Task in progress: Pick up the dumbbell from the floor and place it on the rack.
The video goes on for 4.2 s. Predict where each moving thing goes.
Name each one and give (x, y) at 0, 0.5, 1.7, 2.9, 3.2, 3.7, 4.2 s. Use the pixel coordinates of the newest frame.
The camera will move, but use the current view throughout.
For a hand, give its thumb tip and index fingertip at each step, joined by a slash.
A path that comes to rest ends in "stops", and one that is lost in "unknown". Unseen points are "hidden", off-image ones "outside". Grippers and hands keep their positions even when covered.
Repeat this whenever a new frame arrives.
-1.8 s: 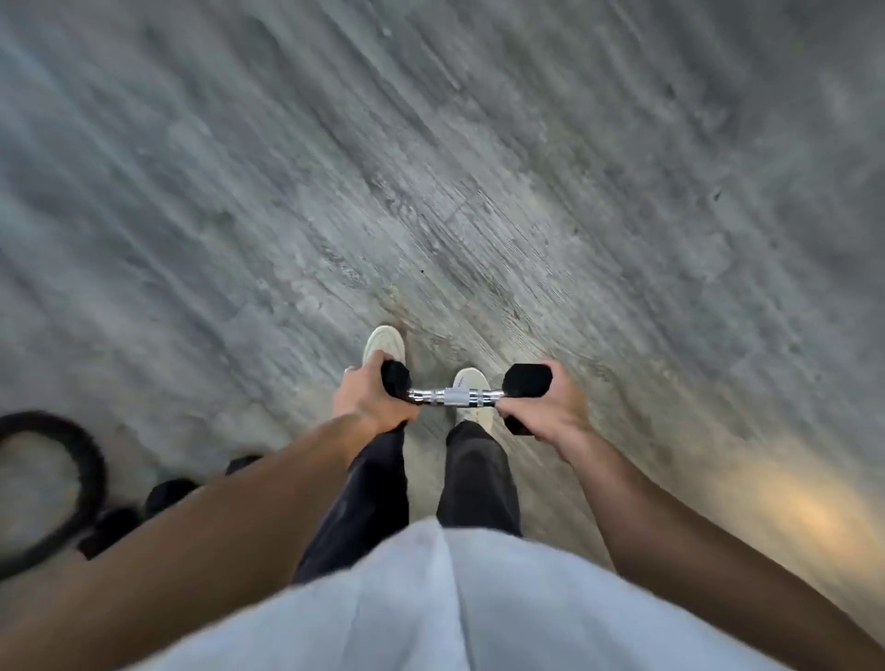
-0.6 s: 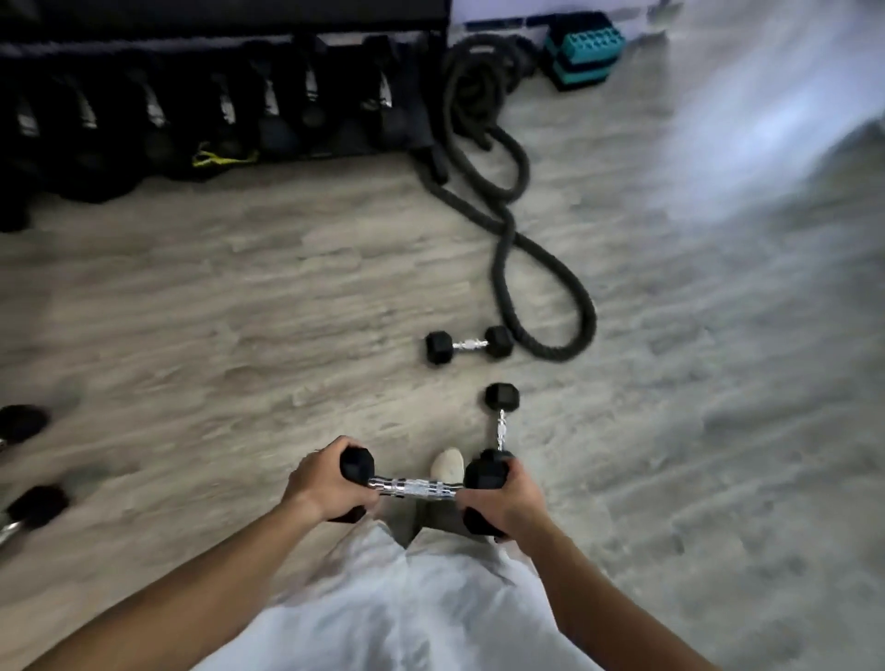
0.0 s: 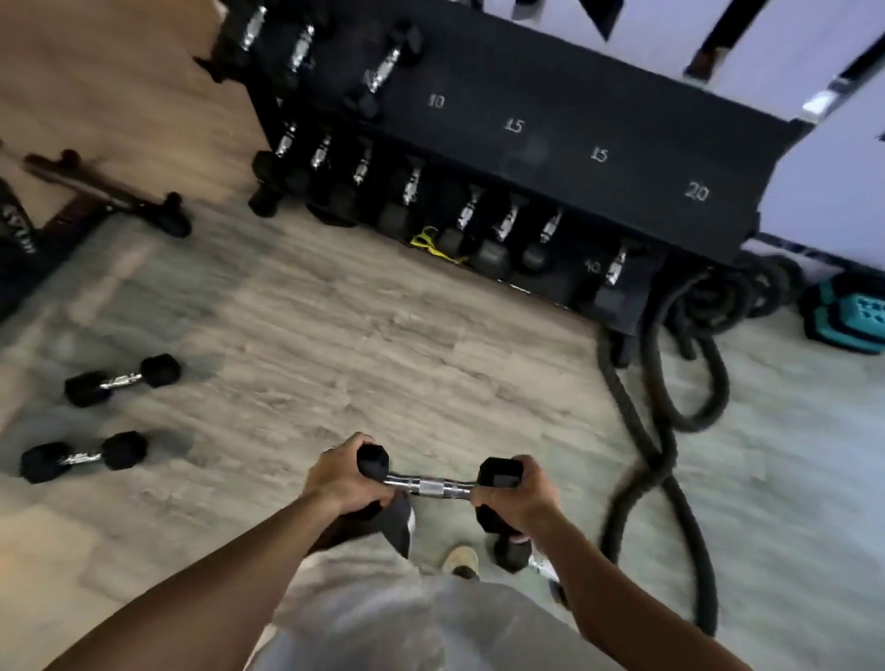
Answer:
small black hex dumbbell with chrome handle: (431, 487) (362, 270) (462, 87) (442, 92) (445, 92) (445, 92) hidden
left hand: (395, 500)/(382, 451) (327, 265)/(318, 247) (452, 92)/(426, 103) (420, 105)/(410, 110) (432, 106)/(427, 112) (491, 241)/(489, 238) (516, 440)/(521, 435)
right hand: (468, 496)/(496, 473) (388, 254)/(417, 251) (477, 50)/(493, 36) (454, 64)/(477, 48) (468, 102)/(477, 112) (496, 292)/(501, 309) (453, 509)/(448, 518)

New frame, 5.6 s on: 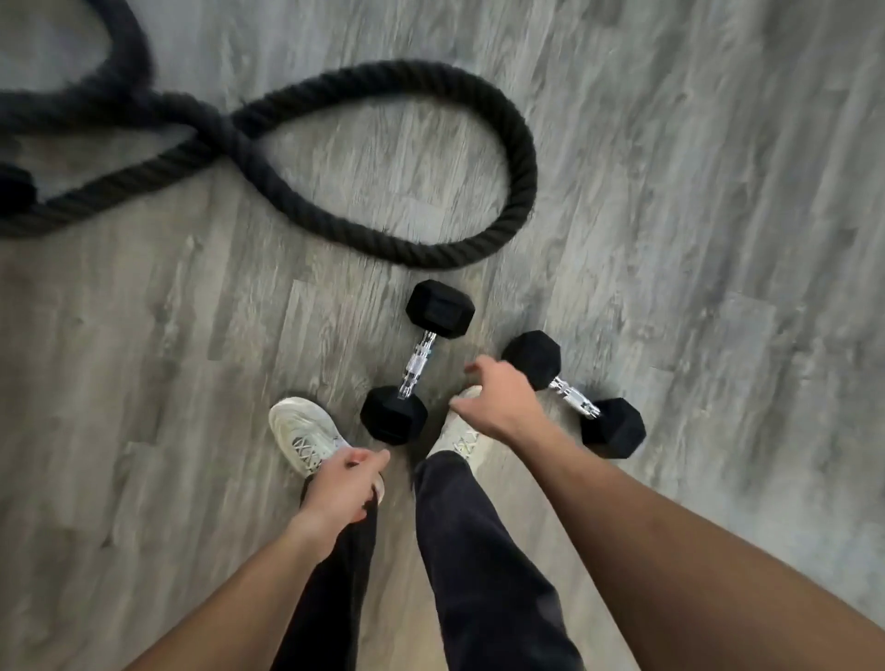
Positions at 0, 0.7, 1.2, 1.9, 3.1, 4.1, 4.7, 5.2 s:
large black hex dumbbell with chrome handle: (416, 364) (415, 360) (356, 494) hidden hidden hidden hidden hidden
left hand: (387, 450)/(382, 461) (400, 391)/(371, 400) (298, 529)/(269, 512) unknown
right hand: (454, 401)/(463, 375) (426, 332)/(423, 283) (408, 459)/(437, 351) unknown

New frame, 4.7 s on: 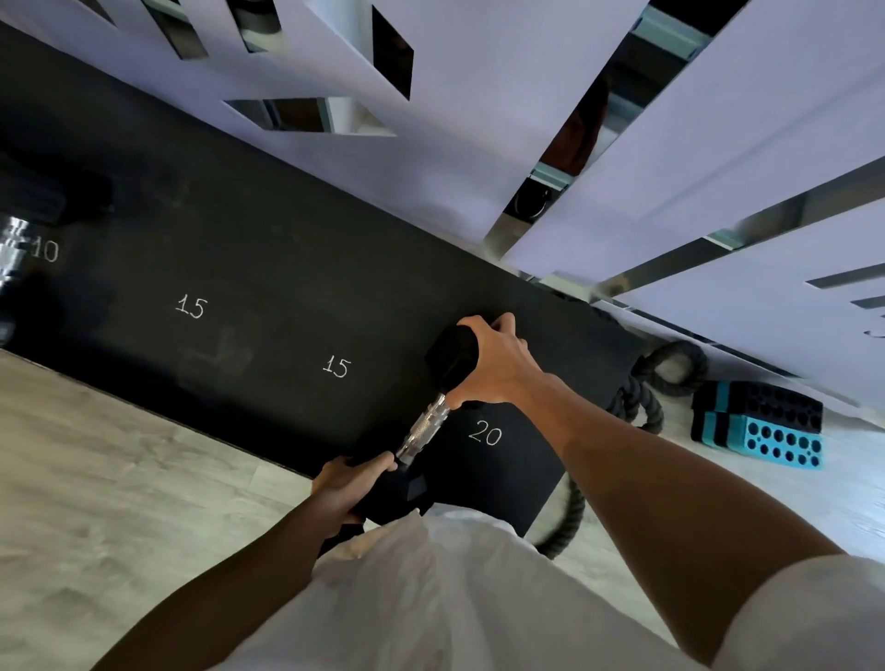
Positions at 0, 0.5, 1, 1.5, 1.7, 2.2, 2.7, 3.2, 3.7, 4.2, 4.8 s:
left hand: (397, 464)/(382, 474) (384, 463)/(358, 463) outside/(195, 669) outside outside outside outside outside outside outside outside
right hand: (448, 402)/(458, 325) (444, 406)/(447, 326) (228, 644)/(222, 612) outside outside outside outside outside outside outside outside

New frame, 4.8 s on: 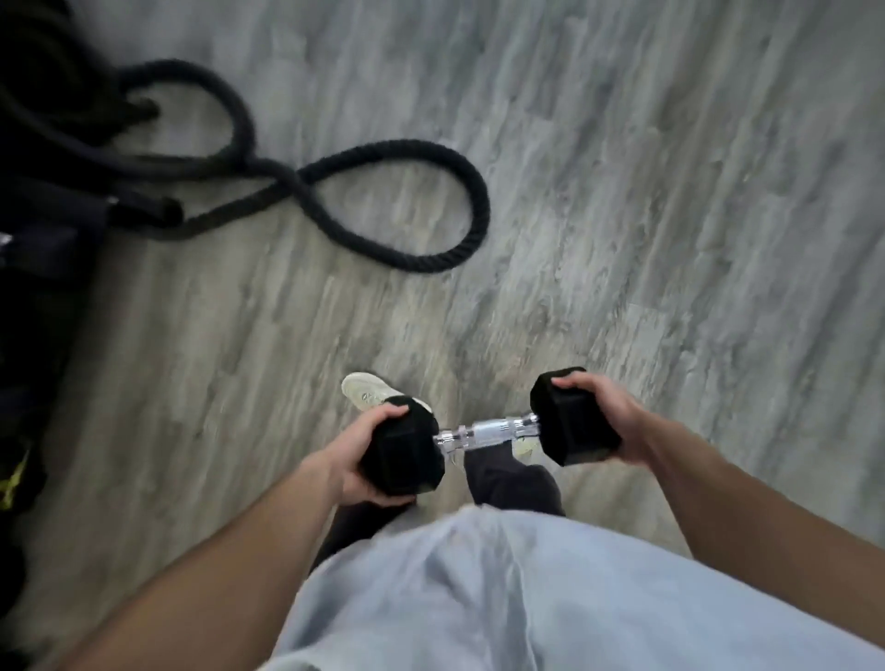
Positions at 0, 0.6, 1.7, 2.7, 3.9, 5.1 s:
large black hex dumbbell with chrome handle: (487, 433) (146, 270) outside outside outside hidden
left hand: (412, 417)/(415, 442) (10, 291)/(110, 339) outside outside outside outside
right hand: (551, 389)/(550, 410) (131, 159)/(195, 195) outside outside outside outside

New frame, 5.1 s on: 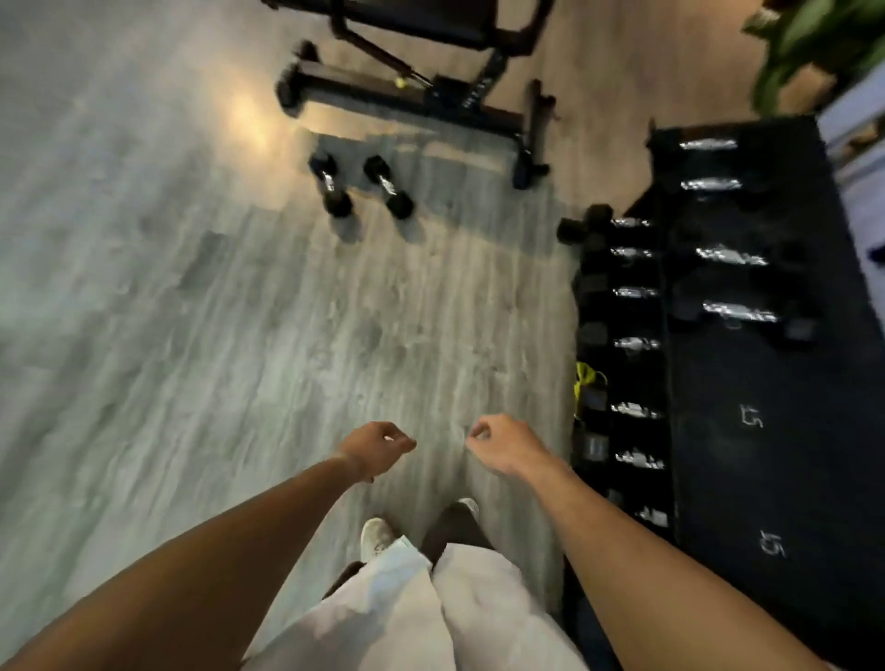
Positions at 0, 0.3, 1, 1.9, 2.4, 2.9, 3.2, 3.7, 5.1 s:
medium black hex dumbbell with chrome handle: (329, 183) (329, 183) (329, 183) (329, 183) (329, 183) (335, 184) (336, 188) (321, 152) (583, 317)
left hand: (413, 439)/(408, 446) (308, 357)/(308, 364) (183, 126)/(187, 140) (254, 16)/(254, 29) (310, 107)/(308, 111) (341, 154)/(334, 154) (342, 164)/(334, 171) (334, 118)/(322, 132) (619, 282)/(584, 287)
right hand: (471, 438)/(469, 444) (364, 346)/(367, 350) (263, 140)/(267, 150) (302, 57)/(305, 68) (330, 137)/(328, 144) (348, 186)/(353, 204) (346, 188)/(350, 203) (337, 158)/(340, 173) (612, 337)/(594, 374)

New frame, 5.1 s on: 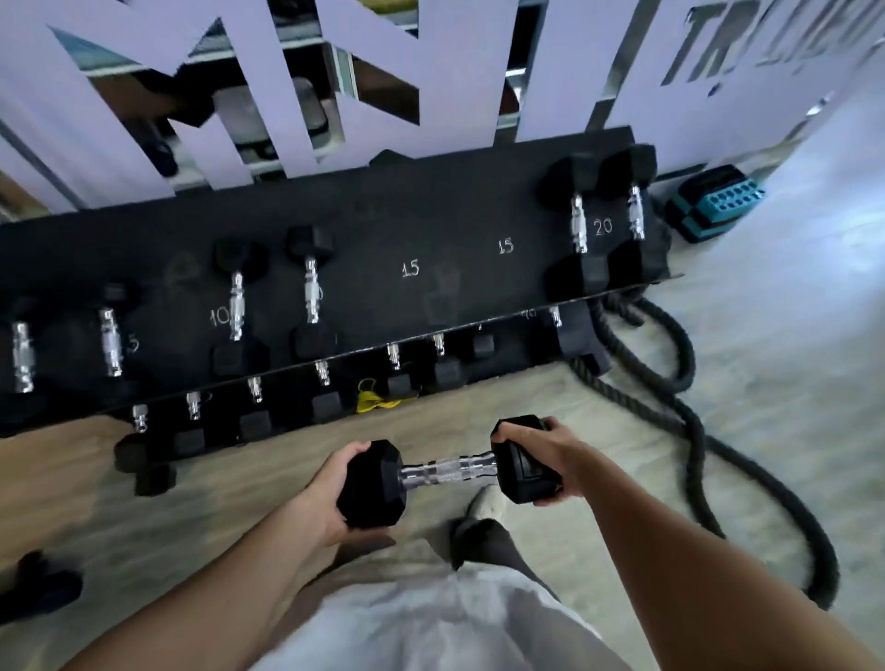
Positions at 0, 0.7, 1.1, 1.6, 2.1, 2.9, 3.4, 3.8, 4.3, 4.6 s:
medium black hex dumbbell with chrome handle: (449, 470) (464, 258) (439, 231) (427, 252) (420, 259) (416, 256) hidden hidden hidden hidden
left hand: (376, 442)/(381, 476) (425, 260)/(423, 302) (427, 249)/(425, 289) (421, 273)/(414, 311) (419, 285)/(420, 322) (378, 306)/(383, 316) (313, 548)/(323, 544) outside outside outside
right hand: (491, 438)/(515, 436) (473, 209)/(497, 210) (425, 186)/(438, 170) (410, 218)/(412, 197) (399, 228)/(395, 208) (376, 267)/(367, 266) (306, 457)/(306, 455) outside outside outside

